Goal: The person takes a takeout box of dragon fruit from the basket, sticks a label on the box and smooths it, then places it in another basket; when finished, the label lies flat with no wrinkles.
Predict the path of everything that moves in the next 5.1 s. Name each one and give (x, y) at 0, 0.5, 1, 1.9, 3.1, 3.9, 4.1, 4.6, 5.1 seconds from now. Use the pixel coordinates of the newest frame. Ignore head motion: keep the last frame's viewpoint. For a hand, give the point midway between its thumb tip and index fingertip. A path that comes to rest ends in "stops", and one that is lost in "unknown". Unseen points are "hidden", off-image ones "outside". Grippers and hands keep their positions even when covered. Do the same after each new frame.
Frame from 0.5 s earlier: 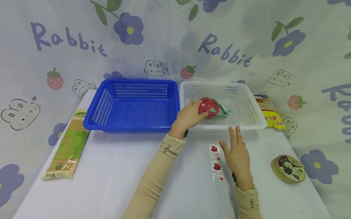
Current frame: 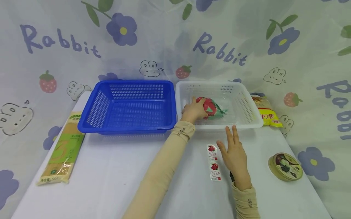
clear takeout box of dragon fruit: (212, 107) (213, 107) (217, 104) (213, 101) (185, 119) (168, 156) (166, 161) (162, 162) (163, 162)
left hand: (204, 107) (200, 103) (205, 103) (203, 94) (161, 132) (145, 184) (146, 185) (144, 173) (139, 164)
right hand: (220, 135) (220, 135) (220, 135) (221, 136) (222, 133) (195, 151) (187, 158) (178, 161) (201, 145)

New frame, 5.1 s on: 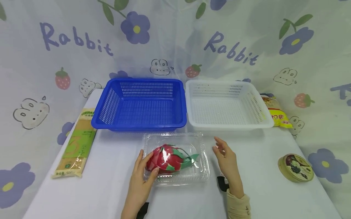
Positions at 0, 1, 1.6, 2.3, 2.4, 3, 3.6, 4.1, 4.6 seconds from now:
dragon fruit label sticker: (223, 150) (224, 148) (207, 148) (185, 161) (185, 163) (190, 160) (189, 162) (189, 162) (188, 158)
label backing strip with a second sticker: (224, 160) (225, 158) (209, 163) (188, 180) (188, 179) (187, 173) stops
left hand: (151, 161) (152, 161) (157, 164) (184, 170) (184, 170) (184, 172) (183, 174) stops
right hand: (212, 144) (223, 151) (206, 153) (184, 177) (181, 177) (187, 166) (186, 167) (185, 168) (191, 157)

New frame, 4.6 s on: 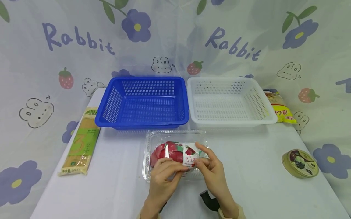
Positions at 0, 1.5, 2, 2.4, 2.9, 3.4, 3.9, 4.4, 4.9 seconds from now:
dragon fruit label sticker: (190, 155) (190, 175) (182, 158) (177, 157) stops
label backing strip with a second sticker: (187, 167) (162, 161) (128, 167) (131, 174) stops
left hand: (183, 170) (147, 154) (117, 155) (116, 153) (175, 176) (178, 172) (178, 171) (174, 160) (174, 154)
right hand: (193, 153) (188, 171) (184, 159) (181, 162) (179, 161) (178, 160) (179, 161) (177, 161) (175, 152)

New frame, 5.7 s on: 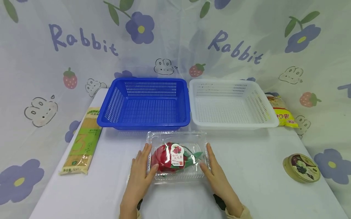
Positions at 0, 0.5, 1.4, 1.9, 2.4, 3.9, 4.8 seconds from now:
clear takeout box of dragon fruit: (178, 157) (178, 156) (157, 124) (152, 106) (152, 98) (155, 99) (157, 102)
dragon fruit label sticker: (177, 155) (176, 154) (156, 118) (148, 93) (152, 86) (153, 90) (155, 98)
left hand: (151, 156) (155, 167) (134, 143) (127, 110) (132, 94) (138, 95) (139, 101)
right hand: (201, 154) (201, 158) (183, 134) (180, 109) (175, 122) (174, 129) (174, 130)

